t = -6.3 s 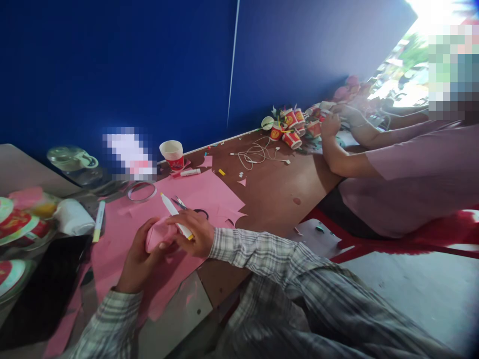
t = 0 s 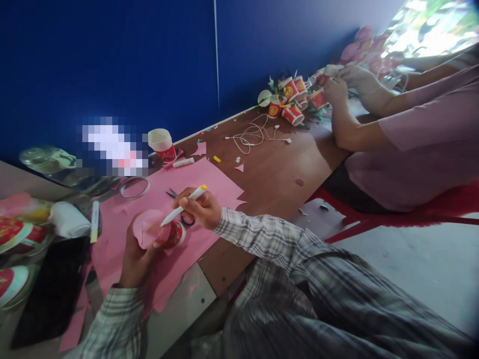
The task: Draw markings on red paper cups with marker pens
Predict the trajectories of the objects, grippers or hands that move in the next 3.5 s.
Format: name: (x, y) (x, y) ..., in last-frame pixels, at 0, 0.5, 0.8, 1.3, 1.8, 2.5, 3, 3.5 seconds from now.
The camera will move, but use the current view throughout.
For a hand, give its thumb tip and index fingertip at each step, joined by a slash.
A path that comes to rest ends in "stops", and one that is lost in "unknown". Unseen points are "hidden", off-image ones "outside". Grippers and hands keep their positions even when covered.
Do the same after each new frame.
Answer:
white marker pen with yellow end: (183, 205) (184, 208) (184, 205) (186, 199) (185, 204) (183, 204) (185, 203) (184, 188)
right hand: (182, 197)/(174, 208) (177, 204)/(172, 214) (175, 200)/(173, 212) (183, 189)/(177, 202) (180, 197)/(175, 208) (177, 198)/(174, 209) (178, 196)/(176, 207) (184, 186)/(174, 183)

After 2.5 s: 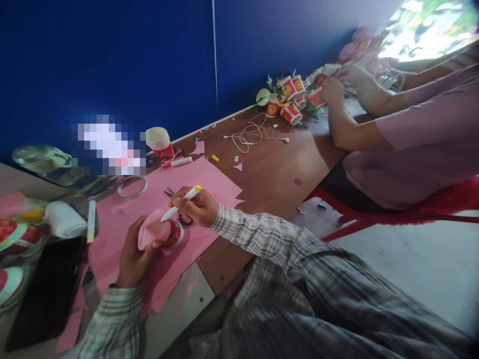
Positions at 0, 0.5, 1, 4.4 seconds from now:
white marker pen with yellow end: (181, 203) (183, 202) (182, 187) (161, 214)
right hand: (175, 197)/(172, 208) (176, 195)/(174, 207) (182, 185)/(172, 182) (159, 244)/(148, 219)

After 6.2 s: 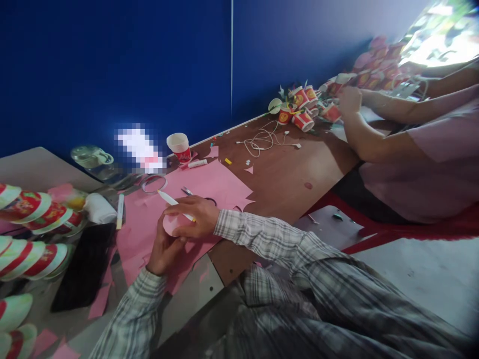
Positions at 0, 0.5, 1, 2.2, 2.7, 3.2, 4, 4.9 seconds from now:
red paper cup with pink paper top: (176, 224) (175, 223) (178, 223) (178, 223) (178, 221) (179, 222) (175, 224) (162, 219)
right hand: (173, 232)/(166, 212) (174, 234)/(165, 210) (177, 230)/(170, 205) (180, 232)/(174, 206) (180, 232)/(174, 204) (180, 232)/(174, 206) (179, 230)/(174, 206) (177, 230)/(179, 214)

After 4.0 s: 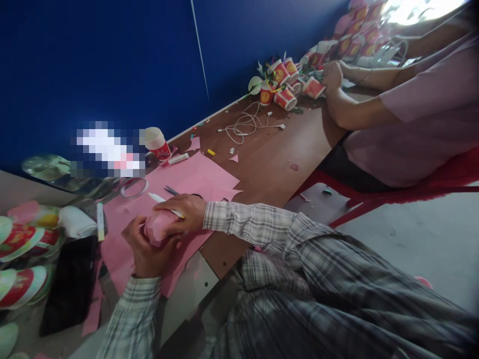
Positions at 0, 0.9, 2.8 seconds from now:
white marker pen with yellow end: (166, 205) (167, 207) (165, 216)
red paper cup with pink paper top: (159, 228) (142, 226) (145, 236)
left hand: (178, 235)/(143, 214) (127, 237)/(133, 214) (108, 238)/(122, 220)
right hand: (164, 234)/(155, 210) (161, 235)/(162, 216) (166, 244)/(153, 220)

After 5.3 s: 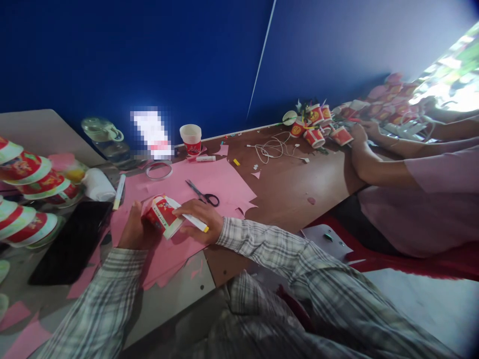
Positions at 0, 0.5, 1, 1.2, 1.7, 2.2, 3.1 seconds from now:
white marker pen with yellow end: (192, 219) (191, 205) (198, 192) (200, 192) (232, 158) (240, 152) (183, 181)
yellow marker cap: (237, 162) (237, 162) (237, 162) (237, 162) (235, 162) (233, 162) (172, 190)
left hand: (137, 201)/(163, 197) (150, 202)/(165, 194) (149, 201)/(162, 196) (151, 200)/(166, 197) (153, 201)/(168, 196) (153, 201)/(168, 196) (146, 203)/(159, 196)
right hand: (183, 228)/(174, 215) (186, 213)/(178, 203) (195, 195)/(187, 186) (196, 195)/(188, 186) (226, 170)/(227, 155) (233, 152)/(236, 147) (173, 188)/(172, 177)

